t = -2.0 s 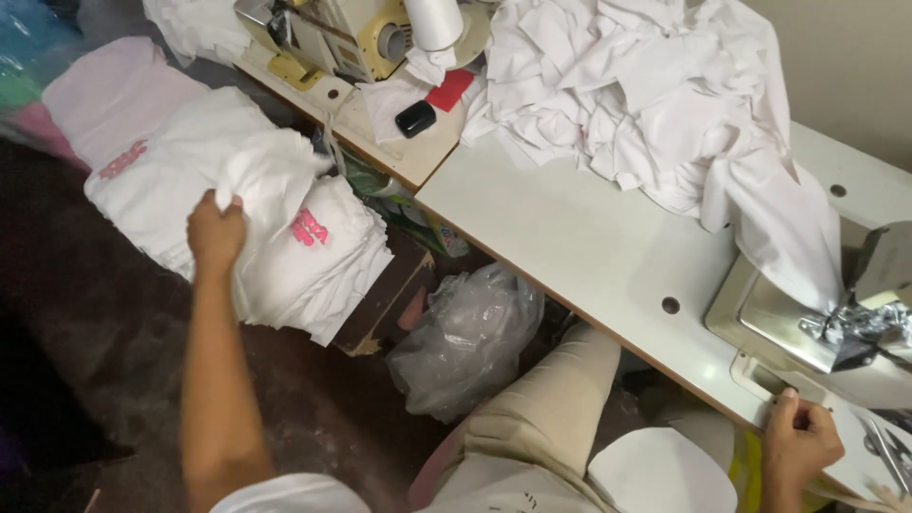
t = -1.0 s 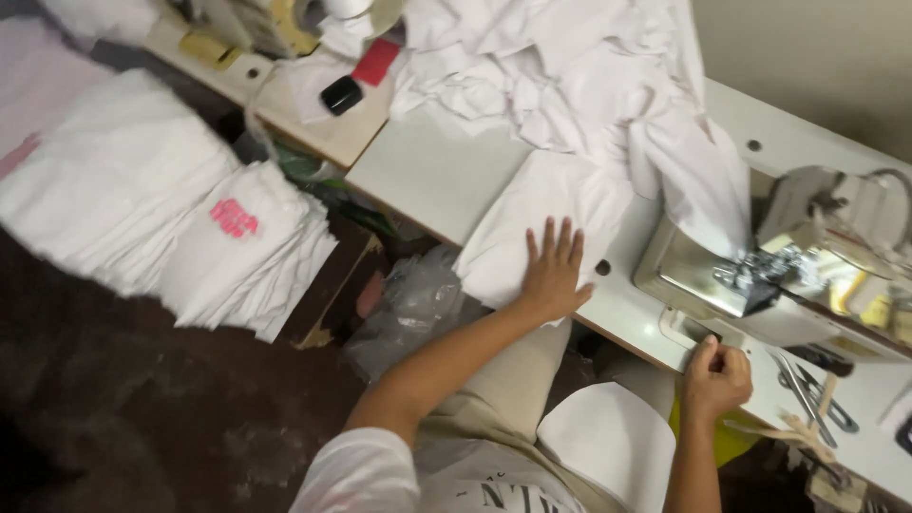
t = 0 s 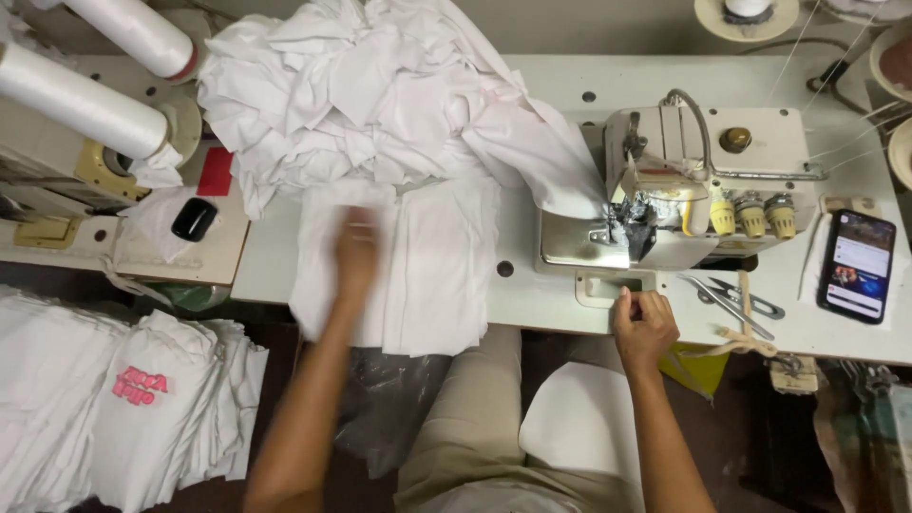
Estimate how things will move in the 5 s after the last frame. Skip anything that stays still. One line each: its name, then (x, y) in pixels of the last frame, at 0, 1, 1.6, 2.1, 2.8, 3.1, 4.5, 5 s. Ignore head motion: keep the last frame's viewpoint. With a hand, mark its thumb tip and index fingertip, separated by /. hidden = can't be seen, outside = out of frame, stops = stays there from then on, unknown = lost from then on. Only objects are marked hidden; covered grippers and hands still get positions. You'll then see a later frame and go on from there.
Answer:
white Hello Kitty fabric panel: hidden (439, 265) (383, 282) (560, 321) (621, 275) (621, 275) (621, 275) (582, 298)
plain white fabric panel: hidden hidden hidden hidden (595, 415) (600, 420) (559, 366) (549, 319)
left hand: (356, 233)/(355, 217) (448, 232)/(447, 223) (385, 228)/(382, 235) (575, 254)/(580, 243) (551, 416)/(548, 417) (539, 444)/(538, 441) (581, 249)/(573, 252) (605, 242)/(591, 235)
right hand: (626, 291)/(626, 309) (628, 294)/(626, 311) (419, 315)/(420, 308) (578, 360)/(577, 370) (634, 404)/(632, 401) (624, 426)/(621, 417) (632, 421)/(630, 429) (614, 327)/(619, 321)

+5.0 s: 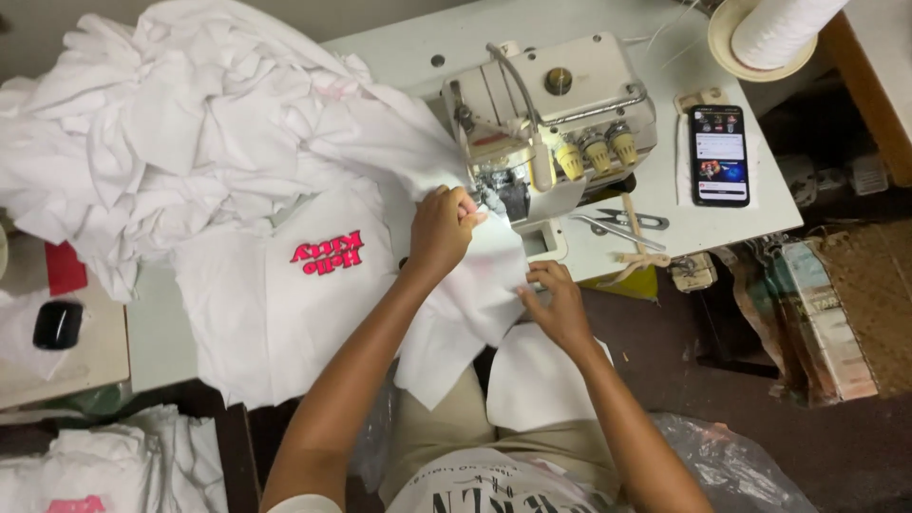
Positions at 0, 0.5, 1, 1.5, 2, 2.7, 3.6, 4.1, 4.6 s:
white Hello Kitty fabric panel: (470, 285) (432, 420) (426, 362) (437, 284) (453, 274) (433, 263) (413, 185) (403, 157) (401, 123)
plain white fabric panel: (459, 306) (444, 373) (443, 343) (438, 290) (453, 281) (433, 268) (418, 189) (411, 162) (405, 128)
left hand: (482, 217)/(467, 214) (332, 340)/(334, 341) (354, 230)/(367, 229) (484, 233)/(483, 217) (452, 189)/(454, 174) (492, 250)/(466, 211) (403, 185)/(377, 171) (337, 172)/(332, 154) (365, 210)/(347, 220)
right hand: (520, 294)/(524, 286) (556, 389)/(557, 380) (542, 372)/(559, 372) (510, 263)/(511, 260) (505, 271)/(508, 266) (511, 302)/(512, 303) (525, 260)/(527, 273) unknown

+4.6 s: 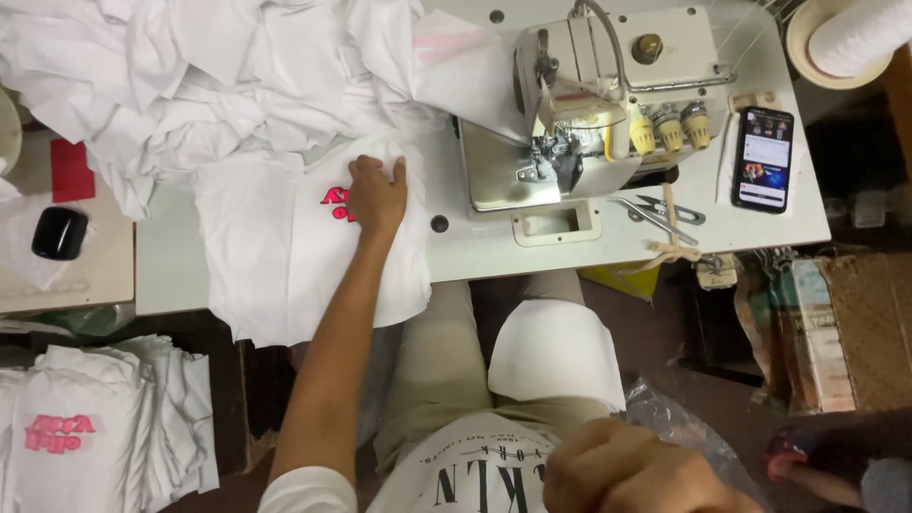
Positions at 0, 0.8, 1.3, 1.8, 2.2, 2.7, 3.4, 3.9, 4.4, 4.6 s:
white Hello Kitty fabric panel: (363, 231) (429, 259) (489, 262) (483, 260) (475, 249) (473, 243) (473, 243) (473, 243) (481, 248) (485, 250)
plain white fabric panel: (556, 356) (556, 356) (556, 356) (556, 356) (556, 356) (559, 353) (564, 352) (550, 352) (482, 291) (476, 268)
left hand: (403, 161)/(381, 169) (501, 155)/(497, 151) (530, 190)/(528, 152) (529, 184)/(525, 153) (498, 265)/(489, 249) (501, 386)/(498, 391) (498, 376)/(506, 365) (474, 312)/(481, 309) (521, 157)/(509, 152) (515, 162)/(499, 156)
right hand: (571, 508)/outside (485, 298)/(483, 302) (542, 286)/(541, 288) (548, 275)/(546, 278) (572, 323)/(571, 320) (570, 360)/(566, 357) (544, 383)/(543, 373) (614, 376)/(604, 366) (549, 286)/(550, 280) (541, 262)/(542, 254)

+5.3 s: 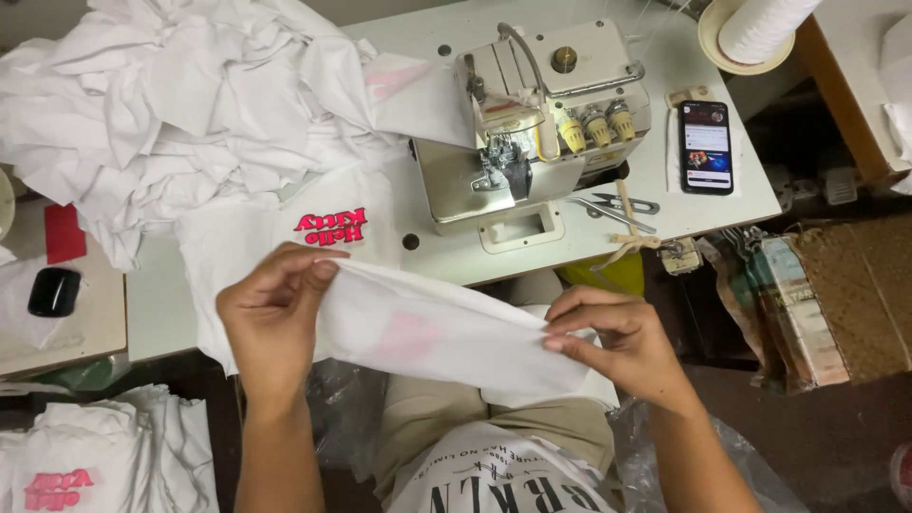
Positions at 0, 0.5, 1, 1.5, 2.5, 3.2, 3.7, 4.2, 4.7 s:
white Hello Kitty fabric panel: (435, 339) (436, 306) (445, 255) (439, 254) (404, 220) (408, 163) (410, 162) (376, 107) (376, 107)
plain white fabric panel: (445, 328) (436, 292) (447, 250) (440, 248) (407, 218) (409, 162) (414, 165) (380, 111) (380, 111)
white Hello Kitty fabric panel: (331, 235) (331, 235) (331, 235) (331, 235) (331, 235) (331, 235) (331, 235) (336, 258) (307, 266)
left hand: (338, 263)/(342, 262) (356, 178)/(366, 182) (483, 199)/(484, 196) (487, 209)/(488, 190) (406, 220)/(397, 180) (457, 135)/(443, 102) (386, 155)/(358, 147) (359, 197)/(338, 198) (305, 179)/(306, 187)
right hand: (546, 347)/(545, 340) (529, 333)/(542, 323) (494, 240)/(495, 235) (506, 240)/(505, 240) (503, 249)/(503, 251) (501, 207)/(505, 226) (546, 252)/(551, 271) (479, 283)/(488, 298) (360, 295)/(367, 296)

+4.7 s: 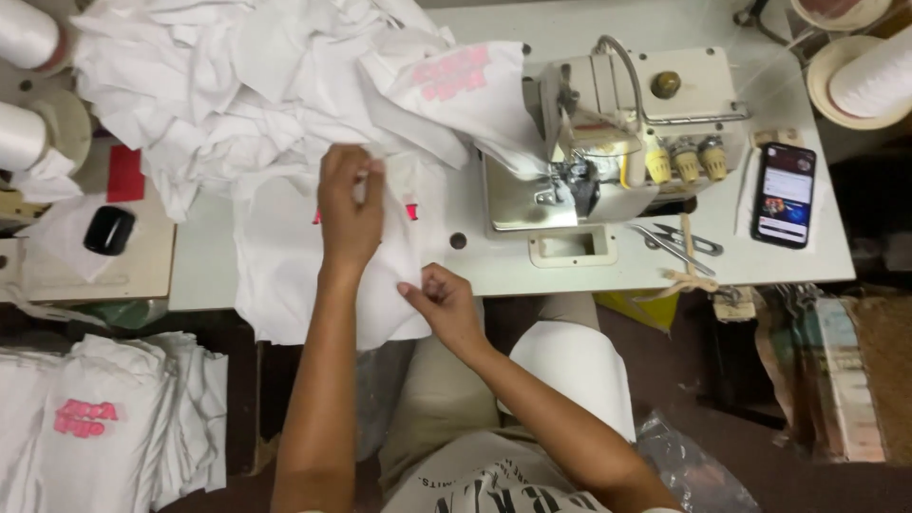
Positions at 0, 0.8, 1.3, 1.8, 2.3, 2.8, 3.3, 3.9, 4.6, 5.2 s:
white Hello Kitty fabric panel: (370, 256) (509, 275) (507, 269) (507, 269) (507, 269) (507, 269) (497, 282) (483, 301) (521, 343) (498, 288)
plain white fabric panel: (573, 378) (573, 378) (573, 378) (576, 380) (585, 379) (537, 370) (512, 304) (492, 301) (532, 340) (505, 291)
left hand: (386, 171)/(385, 179) (551, 216)/(550, 183) (523, 401)/(523, 387) (517, 406)/(510, 398) (541, 382)/(544, 375) (478, 301)/(487, 297) (548, 200)/(534, 190) (499, 246)/(494, 246) (410, 281)/(412, 271) (518, 173)/(537, 173)
right hand: (410, 291)/(417, 293) (555, 303)/(554, 303) (588, 363)/(585, 356) (575, 397)/(570, 388) (550, 416)/(556, 390) (602, 403)/(596, 395) (562, 303)/(563, 297) (555, 340)/(557, 331) (648, 373)/(658, 373) (584, 316)/(597, 295)

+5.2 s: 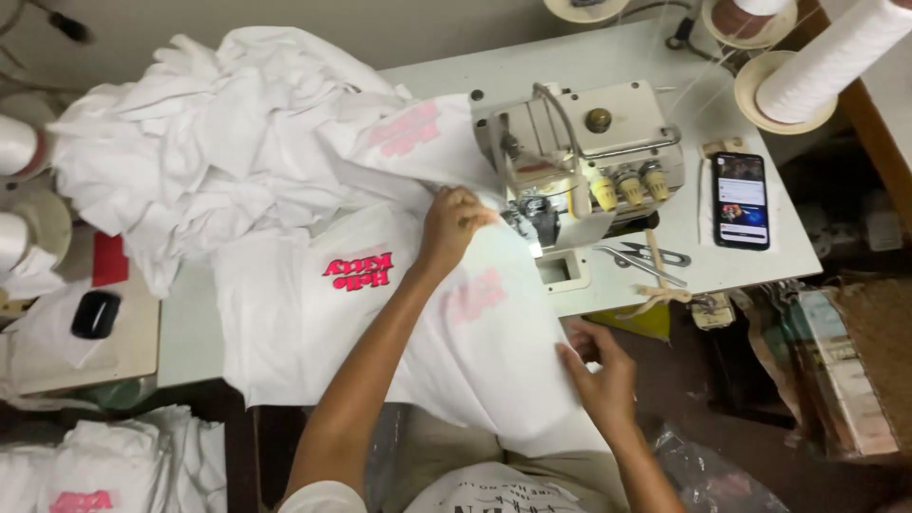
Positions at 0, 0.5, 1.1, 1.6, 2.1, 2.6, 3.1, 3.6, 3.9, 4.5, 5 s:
white Hello Kitty fabric panel: (477, 328) (469, 317) (480, 305) (484, 288) (441, 278) (443, 208) (439, 195) (402, 151) (399, 166) stops
plain white fabric panel: (482, 332) (470, 319) (481, 307) (486, 290) (441, 281) (443, 211) (443, 199) (406, 156) (404, 170) stops
left hand: (480, 216)/(497, 215) (537, 273)/(547, 264) (532, 257)/(533, 236) (477, 221)/(461, 198) (501, 271)/(484, 232) (493, 190)/(477, 158) (419, 204)/(400, 195) (334, 157)/(323, 120) (407, 404)/(408, 372) (363, 292)/(393, 286) (386, 233)/(372, 244)
right hand: (563, 346)/(572, 323) (545, 293)/(546, 296) (560, 284)/(560, 282) (532, 283)/(532, 285) (536, 323)/(537, 324) (530, 263)/(528, 275) (566, 303)/(564, 319) (553, 355)/(556, 379) (541, 364)/(543, 381) (568, 383)/(569, 398) (430, 335)/(431, 312)

